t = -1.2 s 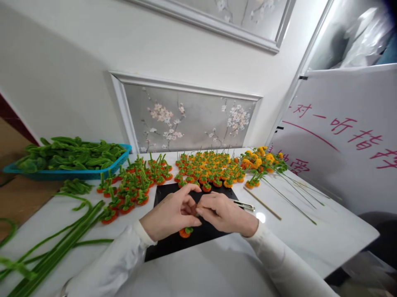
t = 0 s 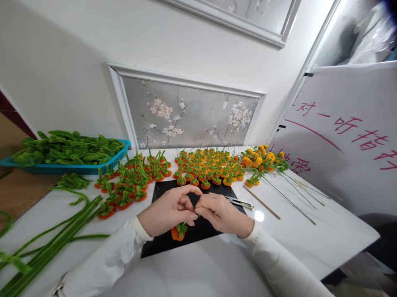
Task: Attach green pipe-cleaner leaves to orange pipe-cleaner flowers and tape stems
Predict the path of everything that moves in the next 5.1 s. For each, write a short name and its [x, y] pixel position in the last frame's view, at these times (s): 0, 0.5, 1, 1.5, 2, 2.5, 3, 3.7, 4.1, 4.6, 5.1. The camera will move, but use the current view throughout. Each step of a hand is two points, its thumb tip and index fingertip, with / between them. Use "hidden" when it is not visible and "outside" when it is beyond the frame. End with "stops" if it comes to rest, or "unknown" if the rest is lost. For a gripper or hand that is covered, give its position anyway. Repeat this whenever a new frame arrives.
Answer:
orange pipe-cleaner flower: [179, 233] [175, 231] [174, 229] [176, 222] [177, 227] [173, 230] [177, 227] [179, 231] [179, 228] [187, 226] [189, 226]
left hand: [197, 217]/[202, 197] [198, 214]/[203, 197] [198, 213]/[199, 197] [195, 205]/[199, 188] [191, 210]/[202, 194] [197, 214]/[197, 207] [197, 213]/[194, 213] [197, 213]/[194, 207] [194, 220]/[195, 201] [194, 219]/[201, 200] [198, 213]/[197, 218]
right hand: [198, 209]/[200, 218] [199, 208]/[199, 217] [201, 207]/[197, 215] [201, 198]/[201, 209] [198, 206]/[197, 213] [201, 206]/[199, 212] [195, 207]/[200, 213] [197, 214]/[196, 223] [194, 214]/[197, 214] [198, 208]/[204, 216] [196, 206]/[203, 213]

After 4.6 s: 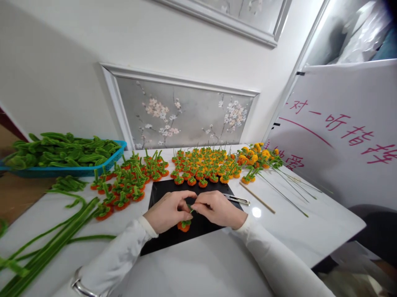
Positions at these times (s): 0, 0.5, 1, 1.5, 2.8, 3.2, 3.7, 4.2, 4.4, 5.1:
orange pipe-cleaner flower: [184, 224] [187, 224] [212, 186] stops
orange pipe-cleaner flower: hidden hidden hidden hidden [173, 191] [163, 195] [172, 202] [180, 210] [181, 211] [181, 215]
left hand: [191, 217]/[198, 199] [195, 210]/[194, 216] [187, 192]/[190, 191] [185, 198]/[191, 199] [167, 180]/[173, 176] [165, 195]/[168, 187] [173, 200]/[173, 195] [183, 210]/[183, 202] [184, 212]/[181, 206] [185, 209]/[183, 209]
right hand: [195, 206]/[201, 213] [193, 204]/[200, 211] [217, 175]/[221, 180] [214, 173]/[218, 170] [185, 178]/[183, 181] [186, 196]/[184, 191] [186, 207]/[187, 208] [182, 203]/[185, 205] [183, 205]/[186, 207] [185, 209]/[184, 208]

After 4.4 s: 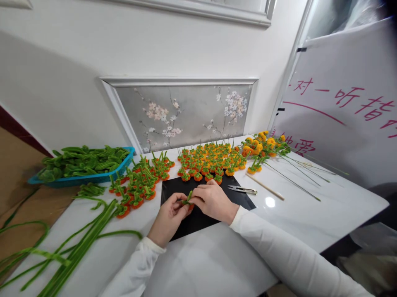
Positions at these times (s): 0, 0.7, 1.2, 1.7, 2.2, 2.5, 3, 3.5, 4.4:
orange pipe-cleaner flower: [189, 205] [189, 208] [190, 210] [192, 212] [193, 216] [191, 216] [191, 206] stops
left hand: [191, 206]/[189, 200] [192, 203]/[191, 203] [194, 203]/[194, 206] [194, 204]/[194, 206] [196, 209]/[191, 207] [195, 208]/[187, 203] [191, 203]/[190, 201] [189, 201]/[188, 194] [195, 208]/[191, 199]
right hand: [190, 199]/[194, 201] [192, 202]/[191, 201] [196, 203]/[191, 198] [195, 203]/[188, 204] [195, 208]/[191, 210] [194, 208]/[192, 211] [195, 202]/[193, 203] stops

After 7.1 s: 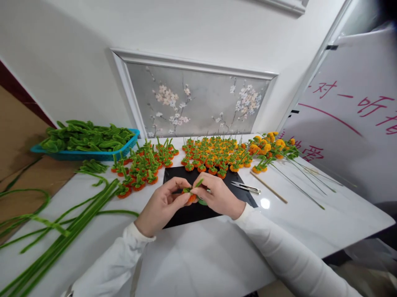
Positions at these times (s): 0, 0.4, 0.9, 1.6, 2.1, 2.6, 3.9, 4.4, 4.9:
orange pipe-cleaner flower: [191, 196] [187, 200] [185, 210] [188, 215] [187, 211] [186, 196] [186, 206] [188, 196] [186, 196]
left hand: [192, 194]/[191, 188] [189, 193]/[191, 195] [194, 208]/[189, 209] [193, 214]/[194, 213] [189, 200]/[192, 208] [193, 200]/[192, 189] [187, 194]/[194, 198] [189, 187]/[189, 186] [196, 198]/[188, 186]
right hand: [193, 189]/[195, 193] [193, 192]/[192, 194] [193, 198]/[193, 202] [192, 202]/[185, 204] [194, 198]/[189, 200] [198, 191]/[195, 192] [198, 192]/[191, 199] [197, 190]/[193, 192] [197, 190]/[192, 192]

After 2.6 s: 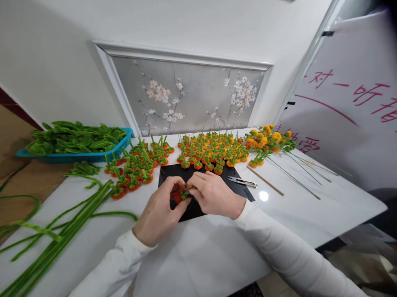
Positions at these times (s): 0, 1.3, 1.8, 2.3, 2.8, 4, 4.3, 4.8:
orange pipe-cleaner flower: [180, 196] [180, 206] [182, 195] [180, 195] [184, 201] [180, 211] [178, 221] [177, 197]
left hand: [188, 199]/[186, 187] [180, 194]/[188, 197] [183, 186]/[182, 185] [190, 197]/[182, 185] [186, 189]/[185, 191] [190, 208]/[184, 210] [185, 216]/[191, 210] [189, 203]/[186, 189]
right hand: [192, 190]/[190, 191] [192, 191]/[185, 198] [192, 188]/[188, 191] [192, 188]/[186, 191] [193, 188]/[184, 191] [190, 194]/[180, 198] [188, 198]/[181, 206] [194, 190]/[191, 195]

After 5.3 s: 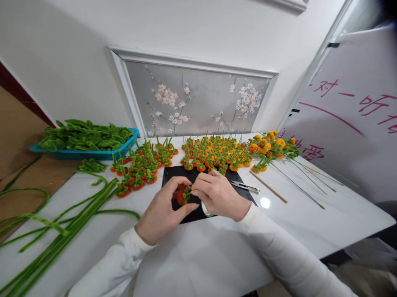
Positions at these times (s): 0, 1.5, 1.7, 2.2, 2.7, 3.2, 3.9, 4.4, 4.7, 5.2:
orange pipe-cleaner flower: [183, 196] [183, 211] [183, 211] [184, 210] [183, 210] [186, 202] [183, 194] [179, 212] [175, 206] [181, 200]
left hand: [195, 201]/[192, 186] [195, 203]/[190, 198] [190, 203]/[190, 197] [186, 202]/[192, 194] [186, 198]/[190, 184] [194, 203]/[194, 186] [190, 196]/[188, 192] [187, 200]/[193, 189] [182, 189]/[188, 183] [186, 194]/[192, 196]
right hand: [194, 191]/[195, 194] [192, 194]/[191, 198] [190, 196]/[188, 200] [192, 196]/[189, 201] [190, 194]/[190, 198] [193, 190]/[193, 194] [193, 193]/[191, 195] [192, 192]/[190, 196] [192, 192]/[190, 197] [192, 191]/[193, 196]

